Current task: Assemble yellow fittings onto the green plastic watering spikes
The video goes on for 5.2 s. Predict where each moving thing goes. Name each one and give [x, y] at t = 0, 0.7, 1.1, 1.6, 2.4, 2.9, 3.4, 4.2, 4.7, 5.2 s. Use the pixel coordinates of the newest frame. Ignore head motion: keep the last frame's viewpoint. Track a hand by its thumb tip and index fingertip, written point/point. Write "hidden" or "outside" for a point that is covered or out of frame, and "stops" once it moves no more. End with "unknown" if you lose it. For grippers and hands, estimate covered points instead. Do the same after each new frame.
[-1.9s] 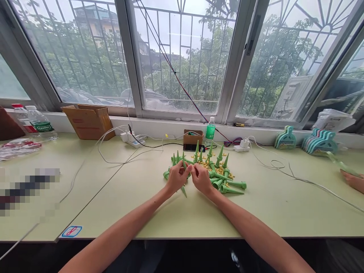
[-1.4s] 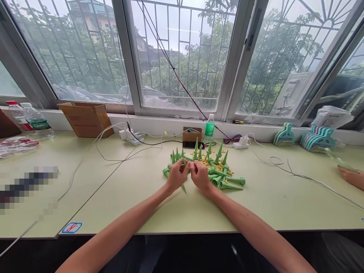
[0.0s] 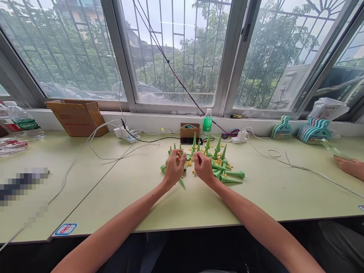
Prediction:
left hand: [186, 154]/[185, 153] [189, 158]/[188, 155] [191, 162]/[191, 155] [190, 163]/[191, 153] [192, 162]/[188, 151] [183, 153]/[185, 169] [188, 157]/[187, 168] [193, 163]/[188, 162] [191, 162]/[191, 161] [190, 160]/[192, 158]

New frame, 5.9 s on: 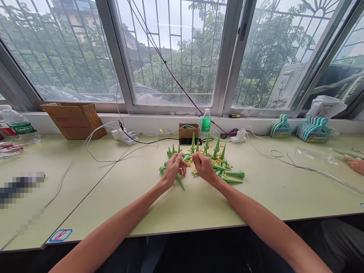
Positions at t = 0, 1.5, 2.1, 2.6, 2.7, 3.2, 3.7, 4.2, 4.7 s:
green plastic watering spike: [187, 158] [189, 165] [189, 165] [187, 160] [187, 159] [185, 159] [187, 159] [189, 160] [189, 157]
left hand: [184, 153]/[185, 158] [188, 160]/[186, 157] [189, 162]/[189, 156] [183, 155]/[183, 153] [180, 153]/[184, 162] [182, 154]/[186, 171] [184, 155]/[191, 169] [186, 157]/[189, 167] [190, 163]/[189, 162]

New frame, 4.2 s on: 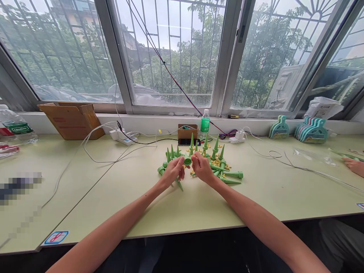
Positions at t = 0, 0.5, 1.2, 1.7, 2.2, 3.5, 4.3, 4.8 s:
left hand: [185, 157]/[187, 167] [189, 163]/[187, 163] [189, 164]/[191, 157] [189, 163]/[191, 155] [184, 154]/[185, 159] [189, 160]/[184, 165] [190, 162]/[186, 158] [191, 165]/[186, 160]

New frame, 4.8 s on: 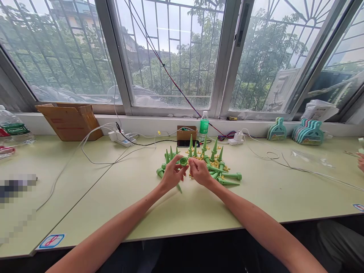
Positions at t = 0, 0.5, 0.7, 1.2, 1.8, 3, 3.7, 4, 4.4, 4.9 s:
left hand: [190, 167]/[185, 162] [189, 165]/[184, 156] [182, 157]/[181, 160] [182, 157]/[184, 167] [186, 160]/[184, 167] [189, 165]/[190, 158] [182, 157]/[183, 168] [184, 158]/[185, 170] [186, 161]/[186, 168] [188, 165]/[186, 162]

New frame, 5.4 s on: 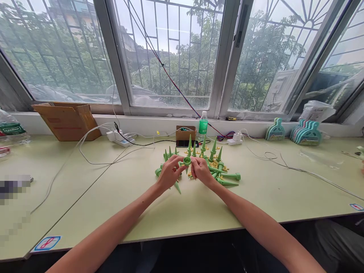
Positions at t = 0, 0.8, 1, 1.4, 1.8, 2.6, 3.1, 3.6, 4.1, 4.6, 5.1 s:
left hand: [187, 166]/[188, 162] [184, 161]/[182, 161] [183, 157]/[185, 169] [184, 159]/[186, 168] [184, 160]/[185, 168] [187, 164]/[184, 167] [187, 165]/[189, 164] [185, 164]/[189, 163] [187, 165]/[187, 168] [187, 164]/[185, 167] [185, 164]/[182, 167]

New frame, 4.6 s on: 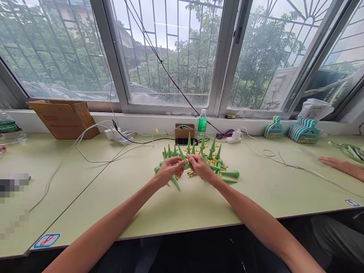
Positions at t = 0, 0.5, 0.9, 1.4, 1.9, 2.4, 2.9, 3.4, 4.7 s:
right hand: [187, 155]/[193, 165] [186, 157]/[191, 166] [187, 157]/[193, 167] [187, 157]/[194, 165] [187, 157]/[193, 165] [181, 164]/[188, 169] [180, 166]/[188, 170] stops

